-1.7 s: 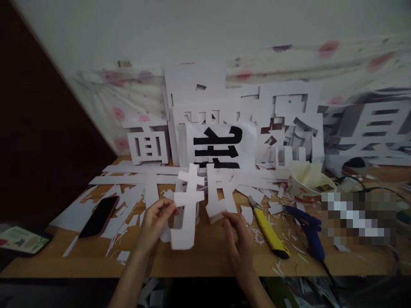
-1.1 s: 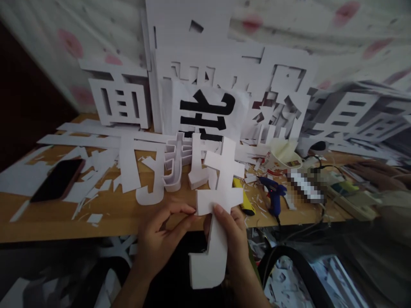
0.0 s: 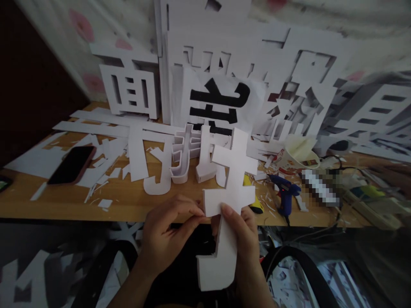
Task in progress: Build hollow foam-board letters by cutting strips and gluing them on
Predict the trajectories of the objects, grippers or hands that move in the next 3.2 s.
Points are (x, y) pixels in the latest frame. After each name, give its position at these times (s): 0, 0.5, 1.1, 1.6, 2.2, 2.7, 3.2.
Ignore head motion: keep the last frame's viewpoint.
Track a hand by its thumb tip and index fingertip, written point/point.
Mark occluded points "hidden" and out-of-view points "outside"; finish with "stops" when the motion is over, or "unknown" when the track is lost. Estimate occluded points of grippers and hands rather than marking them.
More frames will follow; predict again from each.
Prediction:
flat white foam cutout with two crossbars and a hook: (229, 205) (228, 207) (223, 213) (220, 212) (230, 194) (233, 193) (207, 196)
left hand: (198, 212)/(201, 217) (199, 211)/(202, 220) (201, 217)/(204, 227) (203, 221)/(203, 225) (199, 211)/(192, 231) unknown
right hand: (223, 202)/(216, 212) (222, 202)/(217, 216) (216, 203)/(215, 219) (215, 203)/(213, 217) (218, 206)/(213, 211) (225, 194)/(219, 198) (207, 200)/(202, 216)

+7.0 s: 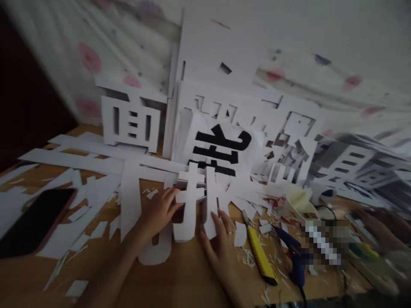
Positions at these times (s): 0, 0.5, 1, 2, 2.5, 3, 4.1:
flat white foam cutout with two crossbars and a hook: (189, 201) (95, 199) (63, 193) (126, 200) stops
wide white foam strip: (130, 198) (130, 198) (130, 198) hidden hidden (230, 197) hidden
yellow utility knife: (260, 252) (260, 252) (260, 252) (260, 252) (256, 234) (259, 245) hidden
left hand: (181, 201)/(182, 193) (100, 206)/(105, 193) (94, 224)/(99, 216) unknown
right hand: (206, 231)/(211, 214) (215, 225)/(220, 209) (158, 223)/(154, 209) unknown

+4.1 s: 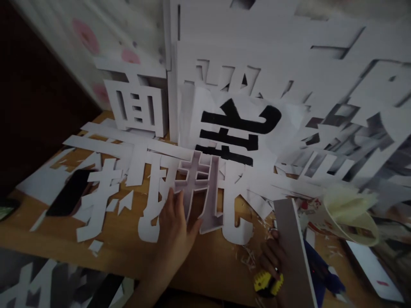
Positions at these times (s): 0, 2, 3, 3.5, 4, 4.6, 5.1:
hollow foam letter with raised walls: (198, 187) (173, 181) (164, 181) stops
wide white foam strip: hidden (272, 279) (220, 230) (244, 255) (240, 250) (227, 230) (228, 228)
yellow utility knife: hidden (259, 268) (261, 274) (270, 270) (264, 268) (260, 266) (250, 256)
left hand: (197, 214)/(182, 191) (165, 174)/(161, 154) (198, 233)/(212, 223) (222, 250)/(226, 254) (223, 245)/(217, 246) (219, 230)/(219, 228) (219, 232)/(218, 228)

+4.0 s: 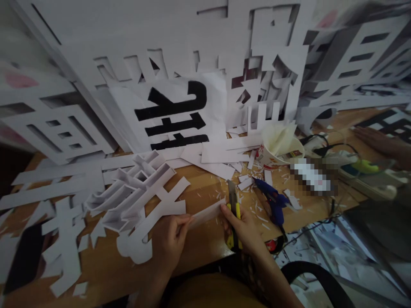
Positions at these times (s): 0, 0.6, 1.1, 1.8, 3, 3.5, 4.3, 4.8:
wide white foam strip: (204, 215) (192, 204) (193, 204) (194, 202) (198, 204) (196, 203) (196, 202) (175, 193)
yellow utility knife: (233, 218) (231, 218) (220, 216) (217, 215) hidden (224, 212) (215, 210) (224, 209)
left hand: (191, 219)/(188, 222) (188, 209)/(190, 206) (190, 209)/(190, 207) (189, 209)/(191, 206) (186, 212)/(191, 206) (184, 212)/(190, 207) (190, 204)/(192, 211) (170, 169)/(173, 173)
right hand: (221, 204)/(224, 218) (223, 212)/(225, 198) (216, 218)/(211, 201) (218, 218)/(209, 201) unknown

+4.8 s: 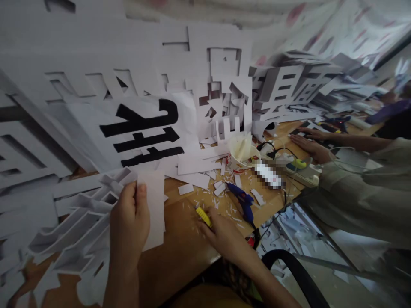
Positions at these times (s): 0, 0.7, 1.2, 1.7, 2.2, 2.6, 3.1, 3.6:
hollow foam letter with raised walls: (83, 224) (83, 224) (83, 224) (83, 224) (83, 224) (110, 229) (96, 227) (89, 233)
flat white foam cutout with one arm and a curved tail: (134, 231) (134, 231) (134, 231) (134, 231) (148, 218) (162, 221) (153, 246) (153, 246)
wide white foam strip: (152, 210) (193, 177) (193, 162) stops
yellow utility knife: (204, 216) (213, 221) (215, 216) (217, 222) stops
small white foam piece: (186, 189) (186, 189) (184, 197) (162, 239) (184, 230) (175, 210) (154, 213) (154, 215)
left hand: (145, 186)/(148, 190) (181, 177)/(174, 166) (174, 202)/(177, 201) (148, 241)/(150, 230) (137, 240)/(138, 229) (156, 247)/(159, 237) (107, 257)/(109, 251) (107, 257)/(112, 249)
right hand: (201, 221)/(202, 213) (220, 227)/(215, 212) (214, 223)/(211, 210) (174, 248)/(171, 249) (184, 242)/(186, 244) (178, 217)/(177, 219) (158, 221)/(156, 223) (153, 221)/(157, 225)

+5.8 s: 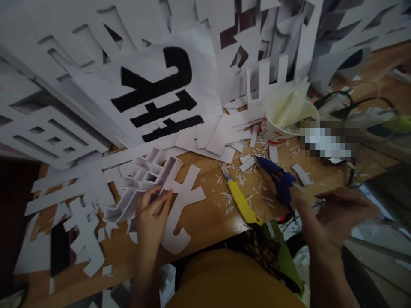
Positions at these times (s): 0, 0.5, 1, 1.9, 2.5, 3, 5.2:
blue hot glue gun: (279, 178) (286, 176) (270, 189) (303, 181) (297, 182) (283, 188) hidden
small white foam piece: (166, 195) (164, 195) (173, 196) (189, 198) (248, 166) (249, 171) (182, 198)
left hand: (168, 197)/(172, 191) (165, 194)/(168, 197) (188, 200)/(190, 190) (181, 202)/(187, 202) (243, 170)/(243, 172) (243, 172)/(245, 177) (174, 201)/(175, 200)
right hand: (288, 194)/(326, 183) (270, 176)/(273, 176) (251, 192)/(251, 192) (291, 180)/(290, 196) (287, 179)/(281, 192) (268, 187)/(270, 190) unknown

